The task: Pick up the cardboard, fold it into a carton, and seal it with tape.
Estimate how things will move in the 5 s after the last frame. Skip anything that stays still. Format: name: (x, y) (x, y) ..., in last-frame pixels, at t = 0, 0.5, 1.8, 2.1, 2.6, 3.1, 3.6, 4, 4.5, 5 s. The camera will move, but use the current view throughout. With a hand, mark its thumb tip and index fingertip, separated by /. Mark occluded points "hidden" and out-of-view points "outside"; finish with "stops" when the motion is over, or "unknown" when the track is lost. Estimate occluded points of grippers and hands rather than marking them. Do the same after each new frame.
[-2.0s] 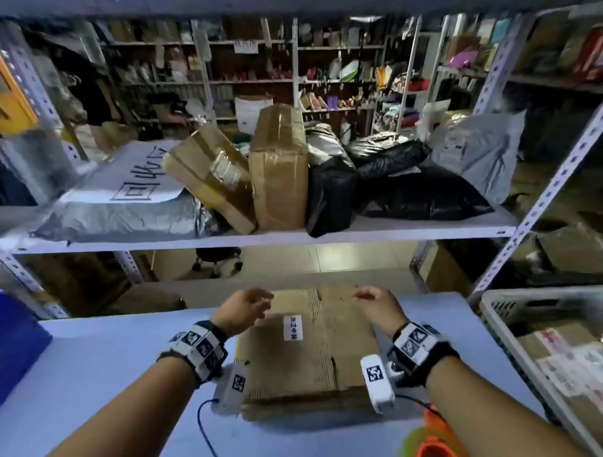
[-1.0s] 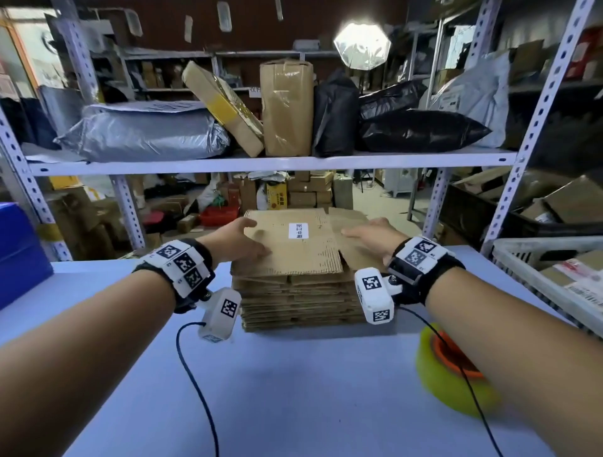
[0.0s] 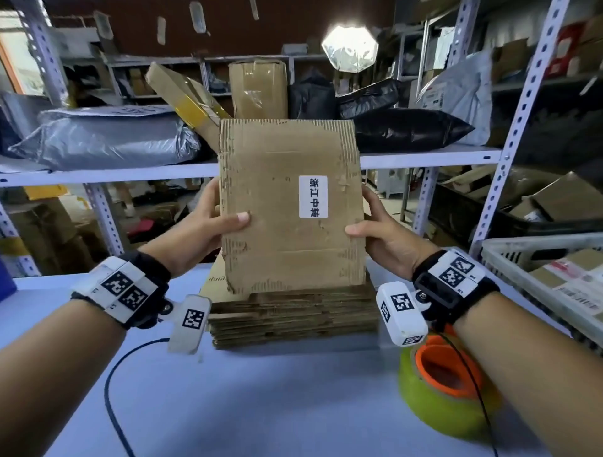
brown cardboard carton with white label: (292, 205) (273, 261) (289, 367) (269, 324) (294, 324) (318, 336) (317, 383) (314, 384) (312, 415) (316, 415)
left hand: (250, 218)/(239, 178) (231, 277)/(225, 202) (239, 350)/(239, 259) (220, 264)/(247, 244) (242, 255)/(253, 248) (250, 269)/(259, 259) (254, 279)/(268, 281) (258, 284)/(269, 286) (262, 334)/(250, 275) (319, 379)/(309, 296)
right hand: (343, 234)/(350, 184) (333, 275)/(363, 179) (333, 331)/(335, 250) (327, 260)/(324, 243) (346, 253)/(336, 253) (358, 252)/(338, 251) (371, 267)/(348, 277) (369, 278)/(343, 282) (369, 316)/(382, 252) (364, 316)/(359, 311)

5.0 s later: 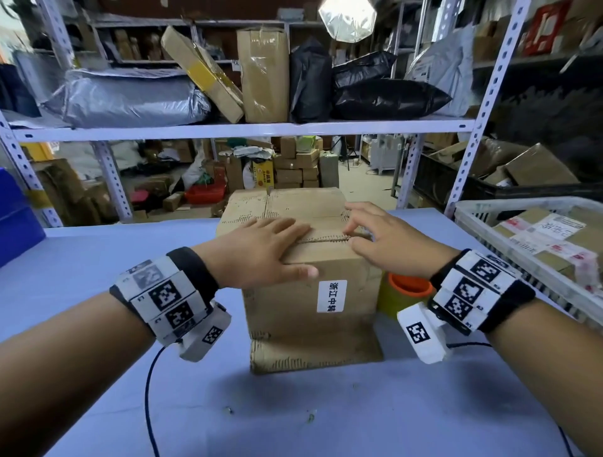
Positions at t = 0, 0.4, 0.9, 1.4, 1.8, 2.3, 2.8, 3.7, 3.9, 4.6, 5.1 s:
orange tape dispenser with yellowish tape roll: (406, 292) (406, 292) (406, 292) (406, 268) (383, 185) (328, 190) (335, 190) (347, 199) stops
left hand: (315, 269)/(308, 226) (323, 280)/(310, 226) (321, 287)/(325, 227) (323, 287)/(327, 226) (322, 286)/(326, 225) (322, 281)/(318, 229) (321, 281)/(304, 239) (293, 168)/(303, 197) (292, 186)/(299, 198) (308, 201)/(309, 204) (277, 209)/(262, 190)
right hand: (349, 238)/(345, 236) (319, 282)/(313, 221) (375, 225)/(381, 215) (418, 271)/(422, 274) (391, 182)/(373, 154) (345, 191)/(316, 145) (336, 200)/(326, 158) (362, 194)/(328, 167) (362, 194)/(328, 168) (361, 197)/(333, 169) (370, 195)/(329, 168)

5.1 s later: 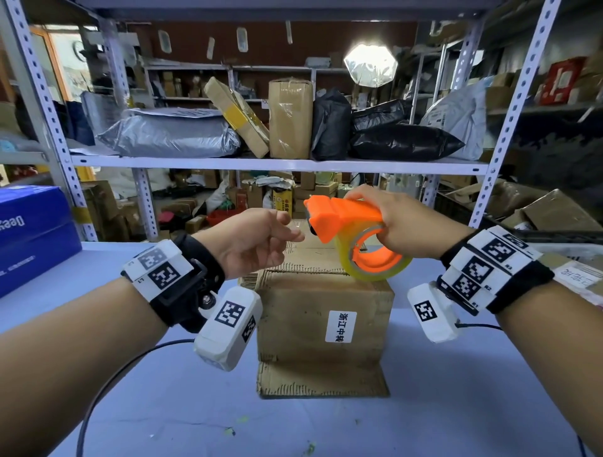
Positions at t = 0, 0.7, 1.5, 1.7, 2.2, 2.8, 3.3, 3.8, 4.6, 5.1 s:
left hand: (292, 238)/(280, 220) (298, 221)/(305, 230) (299, 239)/(304, 245) (303, 239)/(303, 242) (290, 238)/(293, 237) (301, 231)/(299, 234) (292, 221)/(292, 219) (240, 233)/(235, 231) (254, 277)/(254, 289) (260, 286)/(247, 306)
right hand: (380, 231)/(343, 204) (377, 233)/(343, 204) (374, 233)/(341, 205) (374, 233)/(341, 204) (374, 234)/(338, 204) (382, 233)/(345, 204) (379, 225)/(340, 193) (385, 214)/(342, 191) (368, 228)/(328, 211) (368, 231)/(328, 214)

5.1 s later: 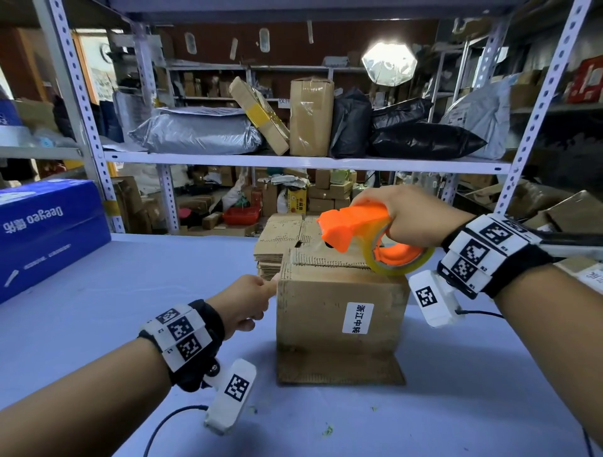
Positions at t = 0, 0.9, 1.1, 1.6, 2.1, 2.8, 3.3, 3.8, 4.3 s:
brown cardboard carton with white label: (340, 313) (341, 312) (344, 313) (342, 315) (341, 316) (342, 317) (340, 314) (342, 315) (352, 324)
orange tape dispenser with yellowish tape roll: (373, 237) (372, 236) (375, 237) (365, 243) (375, 243) (380, 243) (427, 262) (440, 300) (438, 302)
left hand: (281, 277)/(268, 295) (286, 240)/(313, 249) (333, 242)/(309, 218) (347, 301)/(335, 244) (347, 303)/(325, 255) (345, 300)/(315, 268) (345, 301)/(323, 249) (346, 301)/(333, 246) (401, 300)/(399, 249)
right hand: (388, 226)/(349, 208) (388, 228)/(349, 206) (390, 228)/(353, 204) (381, 224)/(332, 207) (389, 215)/(337, 208) (399, 212)/(347, 208) (446, 244)/(400, 226) (453, 306)/(418, 267) (442, 308)/(427, 279)

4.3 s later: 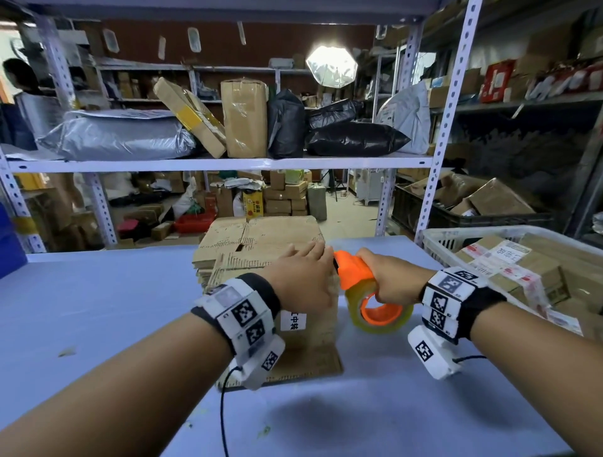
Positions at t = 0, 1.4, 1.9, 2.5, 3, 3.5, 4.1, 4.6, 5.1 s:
brown cardboard carton with white label: (287, 320) (285, 316) (286, 318) (285, 317) (283, 316) (286, 315) (286, 312) (276, 308) (276, 309)
orange tape dispenser with yellowish tape roll: (371, 289) (403, 292) (389, 297) (374, 306) (401, 292) (387, 302) (367, 305) stops
left hand: (333, 292)/(332, 243) (329, 302)/(322, 244) (328, 302)/(321, 244) (326, 300)/(321, 244) (327, 301)/(321, 244) (327, 299)/(322, 243) (330, 270)/(319, 242) (260, 255)/(264, 243) (245, 253)/(259, 247)
right hand: (375, 294)/(360, 269) (408, 287)/(392, 272) (396, 287)/(379, 272) (370, 289)/(363, 288) (404, 274)/(398, 261) (379, 270)/(391, 271) (310, 248)/(316, 238) (292, 250)/(311, 231) (310, 256)/(326, 237)

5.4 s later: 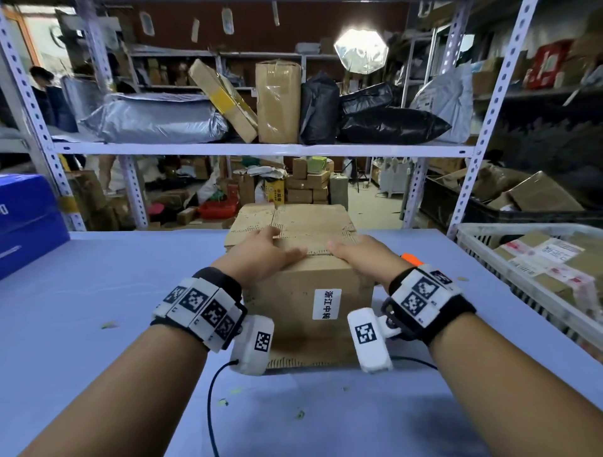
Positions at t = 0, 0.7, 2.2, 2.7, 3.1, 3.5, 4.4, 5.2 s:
brown cardboard carton with white label: (308, 298) (311, 300) (309, 280) (309, 275) (309, 279) (310, 283) (310, 285) (168, 232)
left hand: (306, 246)/(279, 233) (263, 242)/(270, 267) (265, 262)/(271, 254) (259, 238)/(261, 251) (264, 251)/(250, 206) (277, 245)/(270, 246) (279, 291)/(297, 240) (175, 223)/(147, 205)
right hand: (325, 240)/(343, 242) (355, 239)/(345, 242) (354, 245)/(350, 242) (362, 243)/(346, 245) (353, 244)/(366, 215) (349, 244)/(339, 241) (311, 272)/(311, 233) (323, 228)/(336, 222)

